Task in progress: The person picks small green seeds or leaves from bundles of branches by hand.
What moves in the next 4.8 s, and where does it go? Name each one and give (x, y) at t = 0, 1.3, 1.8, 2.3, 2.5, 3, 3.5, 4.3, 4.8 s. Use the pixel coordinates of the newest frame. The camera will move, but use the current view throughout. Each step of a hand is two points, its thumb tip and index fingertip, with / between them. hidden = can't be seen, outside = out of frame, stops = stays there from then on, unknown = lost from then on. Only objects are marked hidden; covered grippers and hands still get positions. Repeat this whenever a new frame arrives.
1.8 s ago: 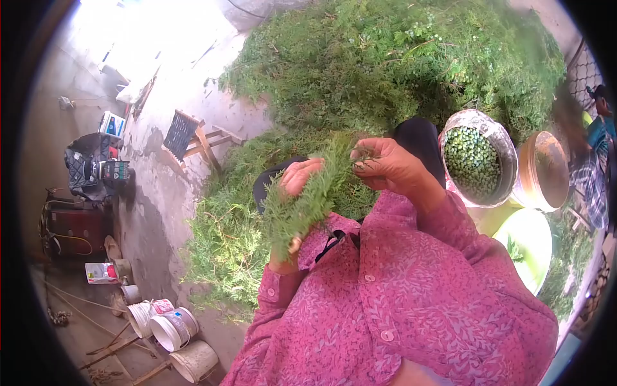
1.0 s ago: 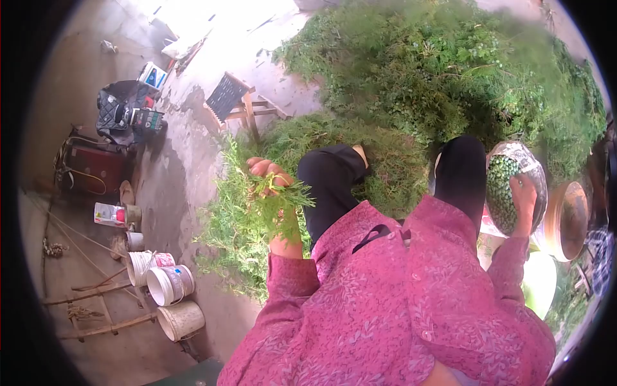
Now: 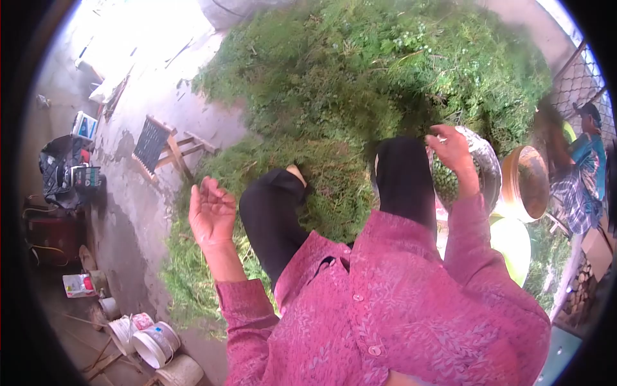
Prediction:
cypress branch with green seed cones: hidden (303, 64) (303, 64) (303, 64) (303, 64) (310, 77) (266, 36) (294, 80) (298, 79)
left hand: (190, 190)/(202, 180) (273, 60)/(280, 60) (261, 60)/(268, 60) (260, 59)/(266, 58) (258, 60)/(264, 59) (259, 67)/(265, 66) (270, 67)/(273, 66) (272, 69)/(280, 69) (272, 68)/(281, 68)
right hand: (429, 138)/(434, 129) (349, 96)/(349, 97) (346, 120)/(345, 117) (346, 98)/(348, 97) (356, 86)/(357, 86) (342, 100)/(347, 98) (343, 74)/(342, 72) (336, 51)/(337, 45) (311, 76)/(315, 72)

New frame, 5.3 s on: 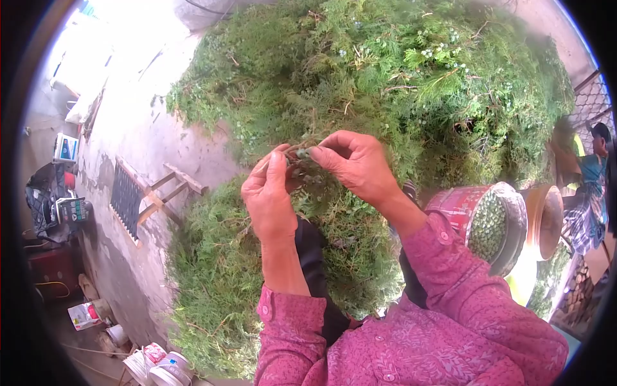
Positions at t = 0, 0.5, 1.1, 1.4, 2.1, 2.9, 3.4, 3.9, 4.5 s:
cypress branch with green seed cones: (308, 172) (316, 176) (325, 198) (324, 182) (308, 172) (350, 183) (349, 203) (337, 203) (338, 199)
left hand: (275, 153)/(286, 145) (276, 154)/(292, 150) (303, 158)/(319, 156) (289, 153)/(306, 153) (270, 151)/(282, 143) (316, 161)/(318, 155) (289, 156)/(298, 159) (304, 161)/(305, 169) (308, 163)/(307, 173)
right hand: (313, 154)/(320, 156) (329, 153)/(326, 152) (313, 170)/(322, 155) (342, 147)/(337, 146) (315, 187)/(318, 167) (349, 146)/(343, 144) (408, 99)/(396, 95) (328, 171)/(325, 166) (360, 121)/(352, 116)

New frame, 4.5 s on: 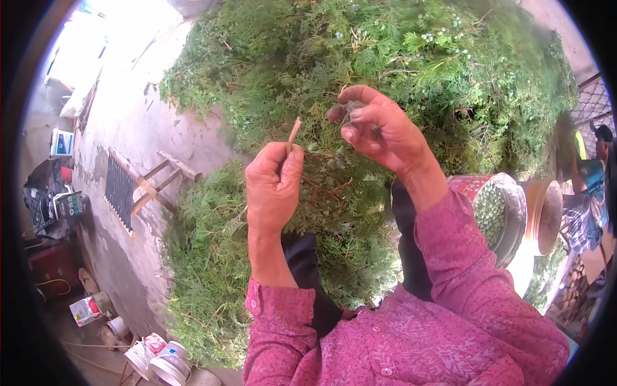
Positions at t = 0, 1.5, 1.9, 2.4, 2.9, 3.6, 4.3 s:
cypress branch with green seed cones: (328, 188) (326, 185) (313, 178) (325, 189) (408, 336) outside outside
left hand: (297, 149)/(296, 159) (289, 143)/(293, 146) (268, 140)/(274, 145) (288, 152)/(293, 154) (384, 323)/(383, 317) outside outside
right hand: (352, 103)/(344, 98) (321, 139)/(327, 143) (336, 133)/(328, 126) (328, 159)/(330, 155) (476, 231)/(476, 226) (525, 287)/(518, 275) (491, 335)/(484, 333)

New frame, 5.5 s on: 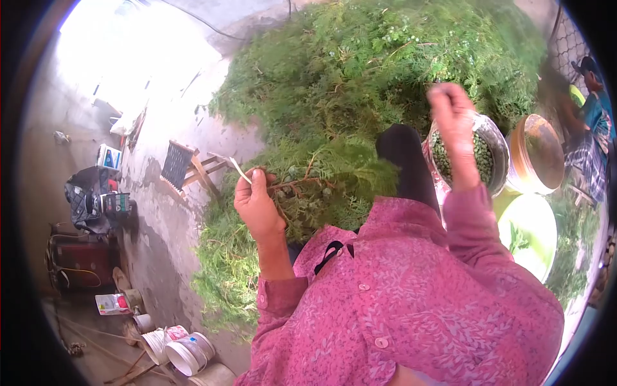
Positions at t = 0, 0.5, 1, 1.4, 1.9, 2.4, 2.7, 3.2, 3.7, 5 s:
cypress branch with green seed cones: (318, 183) (321, 184) (315, 188) (310, 176) (304, 174) (295, 170) (304, 163) (307, 167) (295, 163) (280, 159)
left hand: (258, 173)/(260, 169) (282, 162)/(284, 160) (278, 169)/(282, 167) (267, 170)/(268, 168) (266, 171)/(267, 170) (251, 177)/(258, 175) (256, 174)/(261, 173) (271, 169)/(272, 167) (253, 174)/(257, 172) (237, 171)/(246, 166)
right hand: (433, 91)/(432, 93) (340, 160)/(346, 142) (324, 160)/(327, 150) (328, 191)/(325, 184) (321, 197)/(312, 184) (352, 193)/(346, 181) (456, 140)/(462, 128) (323, 168)/(337, 152) (366, 128)/(363, 131) (324, 217)/(319, 214)

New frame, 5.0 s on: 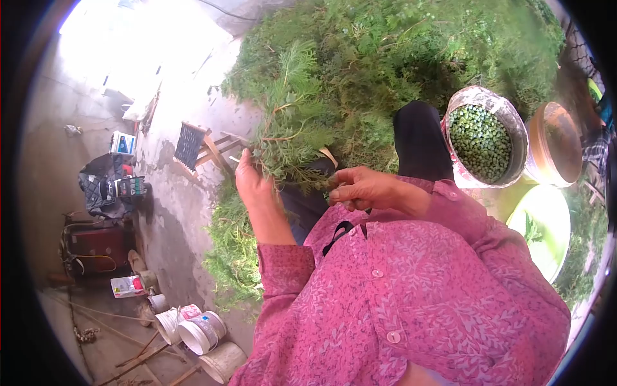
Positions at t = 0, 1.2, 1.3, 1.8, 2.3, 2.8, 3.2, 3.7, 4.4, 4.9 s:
cypress branch with green seed cones: (289, 135) (304, 121) (312, 119) (315, 127) (318, 130) (327, 129) (339, 131) (319, 119) (328, 130) (315, 132)
left hand: (244, 149)/(254, 143) (266, 139)/(270, 135) (273, 136)/(275, 134) (279, 141)/(279, 138) (288, 138)/(287, 136) (296, 138)/(297, 136) (295, 137)/(297, 136) (271, 132)/(273, 131) (286, 139)/(289, 136) (274, 144)/(278, 142)
right hand: (332, 196)/(328, 192) (454, 113)/(455, 105) (408, 119)/(407, 111) (331, 168)/(330, 153) (327, 171)/(322, 147) (330, 154)/(333, 147) (339, 170)/(333, 177) (415, 130)/(404, 124) (343, 151)/(349, 143) (366, 143)/(364, 135)

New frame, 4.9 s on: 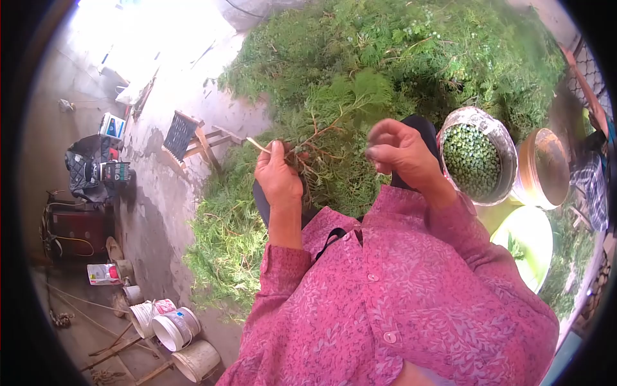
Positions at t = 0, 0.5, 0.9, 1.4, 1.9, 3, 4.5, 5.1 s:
cypress branch with green seed cones: (318, 135) (327, 141) (327, 132) (336, 137) (345, 143) (351, 155) (337, 134) (329, 108)
left hand: (275, 142)/(279, 141) (290, 142)/(294, 141) (274, 138)/(277, 136) (279, 141)/(283, 139) (281, 141)/(285, 139) (287, 137)/(293, 136) (286, 125)/(300, 126) (310, 115)/(321, 122)
right hand: (371, 150)/(369, 143) (326, 162)/(326, 153) (474, 144)/(475, 131) (362, 138)/(358, 137) (358, 131)/(353, 131) (369, 159)/(367, 161) (362, 130)/(356, 121) (338, 126)/(343, 110)

